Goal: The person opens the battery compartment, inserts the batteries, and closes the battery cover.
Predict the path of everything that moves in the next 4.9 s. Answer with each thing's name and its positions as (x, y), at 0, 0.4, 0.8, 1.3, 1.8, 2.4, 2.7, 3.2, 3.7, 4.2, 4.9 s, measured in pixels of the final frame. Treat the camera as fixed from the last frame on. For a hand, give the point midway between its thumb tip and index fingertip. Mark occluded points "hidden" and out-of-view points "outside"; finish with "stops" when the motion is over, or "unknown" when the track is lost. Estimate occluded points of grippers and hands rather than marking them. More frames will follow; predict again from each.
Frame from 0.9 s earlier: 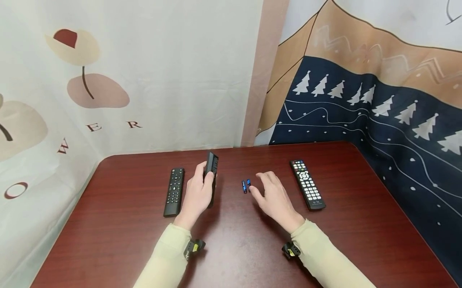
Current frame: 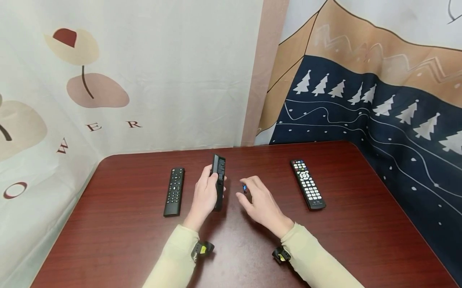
black battery cover: (219, 197) (221, 197) (223, 194) (223, 194) (225, 194) (227, 193) (227, 194) (228, 194) (230, 193) (233, 193) (241, 195)
left hand: (210, 169) (213, 170) (214, 172) (214, 172) (215, 172) stops
right hand: (233, 188) (225, 192) (219, 192) (217, 192) (217, 193) (219, 193) (219, 194) (219, 194) (222, 192) (227, 191) (235, 191)

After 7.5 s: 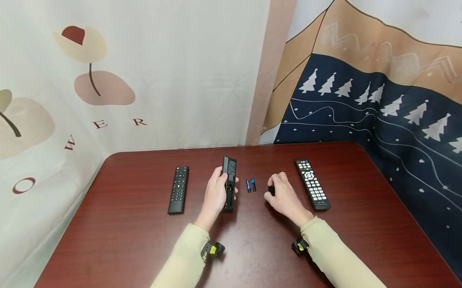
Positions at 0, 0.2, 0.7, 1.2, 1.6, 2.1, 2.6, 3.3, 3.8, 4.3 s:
right hand: (262, 191) (263, 191) (265, 193) (265, 194) (265, 193) (264, 191) (260, 190) (251, 189) (246, 187) (244, 186)

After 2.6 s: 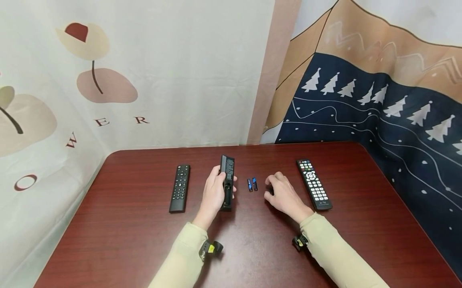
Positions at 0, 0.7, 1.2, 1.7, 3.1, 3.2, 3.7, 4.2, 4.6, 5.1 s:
right hand: (261, 190) (253, 188) (248, 187) (245, 186) (242, 186) stops

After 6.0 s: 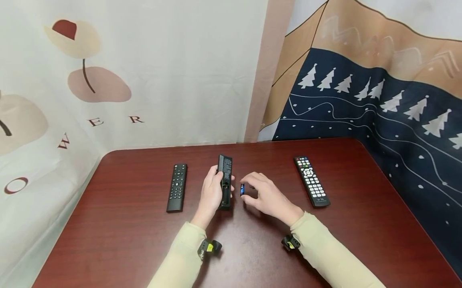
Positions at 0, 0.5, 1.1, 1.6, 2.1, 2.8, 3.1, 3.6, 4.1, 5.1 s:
blue and black battery: (243, 190) (239, 191) (234, 195) (231, 197) (229, 199) (229, 199) (229, 198) (229, 197) (229, 195) (227, 192)
right hand: (235, 190) (231, 192) (226, 195) (223, 198) stops

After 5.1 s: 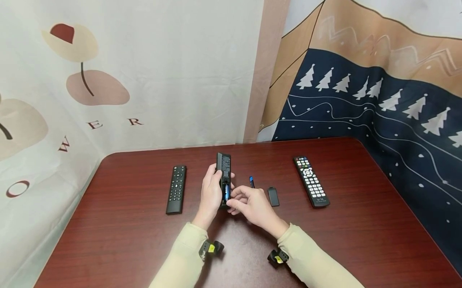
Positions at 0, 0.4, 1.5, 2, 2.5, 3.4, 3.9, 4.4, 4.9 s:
right hand: (222, 201) (222, 202) (225, 202) (226, 203) (229, 200) (236, 192) (238, 189) (239, 187) (242, 185)

